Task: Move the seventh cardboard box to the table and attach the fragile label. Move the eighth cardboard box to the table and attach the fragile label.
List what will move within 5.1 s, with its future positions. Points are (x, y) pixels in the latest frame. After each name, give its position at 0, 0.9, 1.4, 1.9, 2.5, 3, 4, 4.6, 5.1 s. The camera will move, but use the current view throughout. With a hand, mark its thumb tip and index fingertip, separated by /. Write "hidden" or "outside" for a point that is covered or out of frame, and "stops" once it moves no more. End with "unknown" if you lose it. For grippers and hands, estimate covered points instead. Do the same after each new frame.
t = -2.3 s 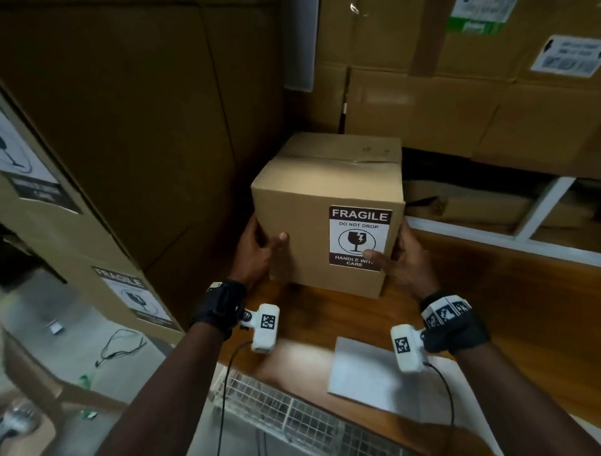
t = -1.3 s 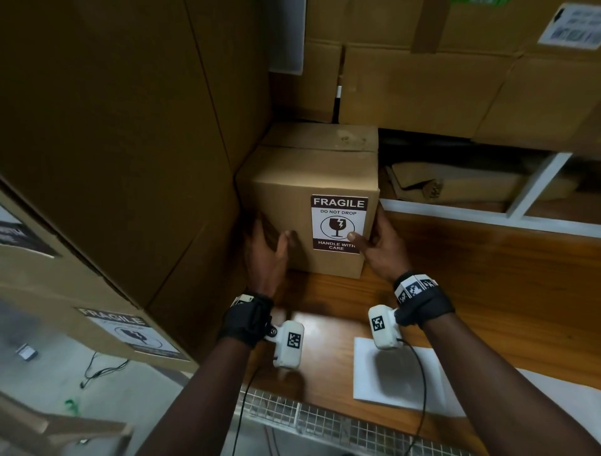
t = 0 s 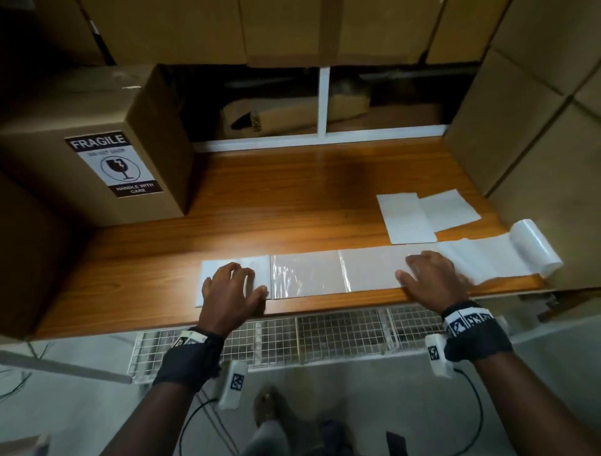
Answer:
cardboard box: hidden hidden hidden hidden hidden hidden hidden (461, 6) (336, 138)
left hand: (266, 287)/(253, 277) (358, 257)/(353, 242) outside outside unknown
right hand: (398, 273)/(405, 264) (457, 234)/(461, 226) outside outside unknown

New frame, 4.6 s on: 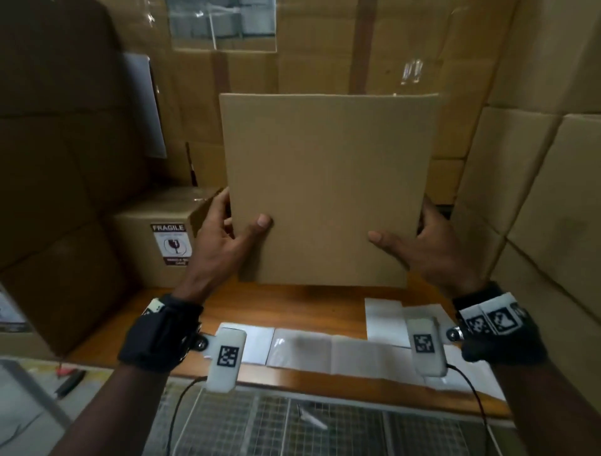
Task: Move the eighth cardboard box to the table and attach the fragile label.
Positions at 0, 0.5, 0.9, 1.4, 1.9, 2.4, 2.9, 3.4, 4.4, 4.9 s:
cardboard box: (327, 188) (304, 242) (292, 247) (299, 246) (303, 242) stops
long white label backing strip: (352, 356) (352, 356) (352, 356) (352, 356) (352, 356) (352, 356) (349, 349) stops
left hand: (264, 216)/(239, 185) (267, 266)/(244, 240) (260, 282)/(245, 256) (264, 281)/(254, 257) (261, 332)/(255, 330) (277, 361)/(263, 342) (256, 348)/(254, 350) (265, 351)/(262, 353) (267, 363)/(263, 346) (266, 364)/(263, 345)
right hand: (373, 233)/(394, 192) (331, 276)/(345, 249) (314, 286)/(333, 275) (320, 287)/(345, 276) (288, 323)/(289, 320) (286, 345)/(288, 343) (286, 345)/(286, 342) (273, 342)/(272, 342) (271, 346)/(271, 338) (273, 348)/(272, 339)

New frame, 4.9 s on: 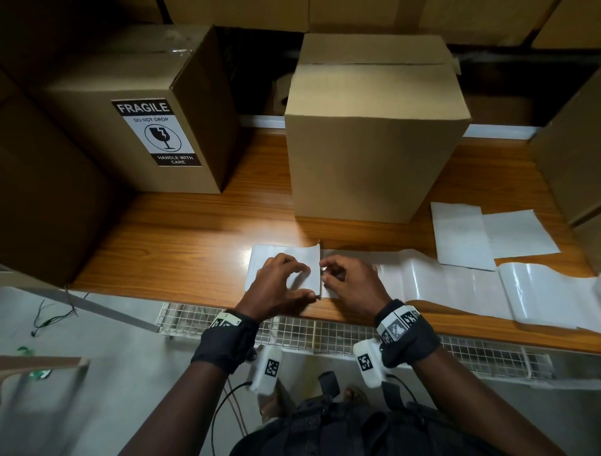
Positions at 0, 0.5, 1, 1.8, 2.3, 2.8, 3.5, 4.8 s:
fragile label: hidden hidden hidden (289, 280) (289, 280) (289, 280) (289, 280) (218, 288)
long white label backing strip: (427, 279) (426, 280) (426, 280) (427, 279) (423, 277) (419, 276) (409, 282) (409, 274)
left hand: (314, 293)/(307, 268) (320, 299)/(309, 268) (321, 288)/(307, 271) (300, 273)/(299, 278) (290, 270)/(291, 275) (253, 265)/(256, 272) (178, 260)/(182, 264) (266, 274)/(263, 248)
right hand: (322, 275)/(319, 263) (318, 273)/(317, 265) (319, 275)/(323, 270) (319, 272)/(317, 269) (314, 279)/(306, 271) (306, 287)/(301, 270) (283, 276)/(273, 250) (263, 245)/(262, 241)

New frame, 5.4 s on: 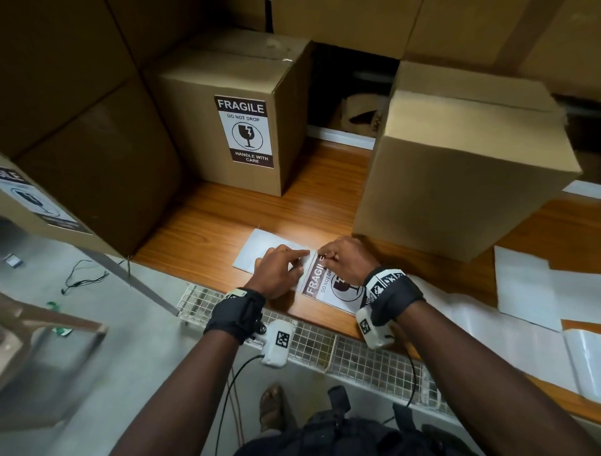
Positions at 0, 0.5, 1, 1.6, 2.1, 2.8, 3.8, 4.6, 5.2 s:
fragile label: (336, 285) (340, 289) (384, 312) outside outside outside outside outside outside
long white label backing strip: (460, 320) (460, 316) (452, 325) (446, 319) (469, 330) stops
left hand: (303, 265)/(308, 247) (303, 266)/(307, 248) (302, 267)/(307, 251) (303, 267)/(307, 250) (410, 253)/(399, 247) (486, 200)/(478, 190) (495, 170)/(480, 177) (494, 168)/(473, 176) (494, 167)/(473, 174)
right hand: (323, 260)/(319, 253) (323, 254)/(325, 255) (350, 264)/(354, 256) (447, 265)/(443, 261) (513, 252)/(509, 252) (544, 209)/(556, 204) (545, 178)/(551, 190) stops

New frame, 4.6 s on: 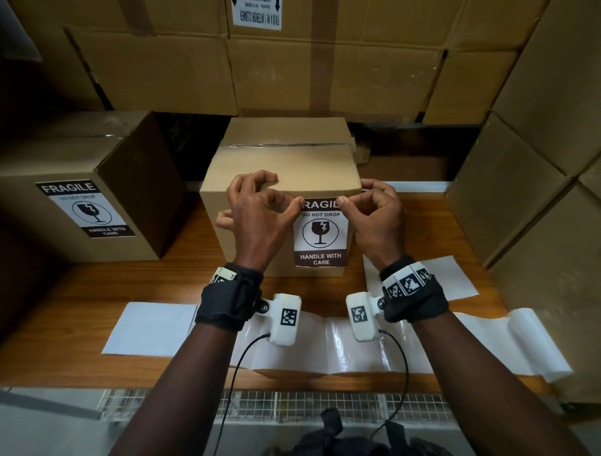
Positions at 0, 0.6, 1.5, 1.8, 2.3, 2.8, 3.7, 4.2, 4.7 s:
left hand: (302, 199)/(290, 209) (301, 198)/(290, 207) (298, 199)/(278, 183) (302, 198)/(281, 186) (310, 194)/(282, 187) (298, 206)/(277, 186) (304, 208)/(278, 182) (301, 238)/(272, 182) (305, 238)/(272, 181)
right hand: (344, 198)/(351, 204) (343, 199)/(350, 205) (318, 199)/(354, 173) (324, 196)/(355, 175) (354, 194)/(360, 175) (320, 218)/(354, 179) (331, 232)/(354, 175) (317, 234)/(329, 226) (331, 255)/(342, 233)

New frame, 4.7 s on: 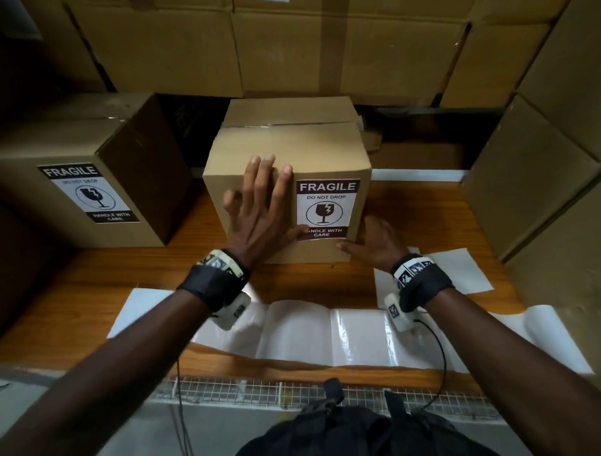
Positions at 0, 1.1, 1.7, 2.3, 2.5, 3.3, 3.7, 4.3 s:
cardboard box: (288, 180) (288, 180) (288, 180) (288, 180) (288, 180) (292, 176) (289, 178) (183, 62)
fragile label: (326, 210) (326, 208) (325, 207) (323, 206) (323, 206) (324, 205) (324, 199) (269, 53)
left hand: (311, 227)/(277, 167) (305, 240)/(224, 214) (316, 229)/(223, 216) (298, 177)/(216, 152) (302, 188)/(224, 156) (270, 209)/(201, 171) (250, 205)/(226, 176) (112, 121)/(77, 43)
right hand: (338, 245)/(350, 223) (319, 234)/(329, 220) (328, 231)/(337, 222) (351, 184)/(371, 150) (344, 197)/(369, 156) (343, 211)/(361, 180) (332, 206)/(342, 189) (284, 141)/(337, 20)

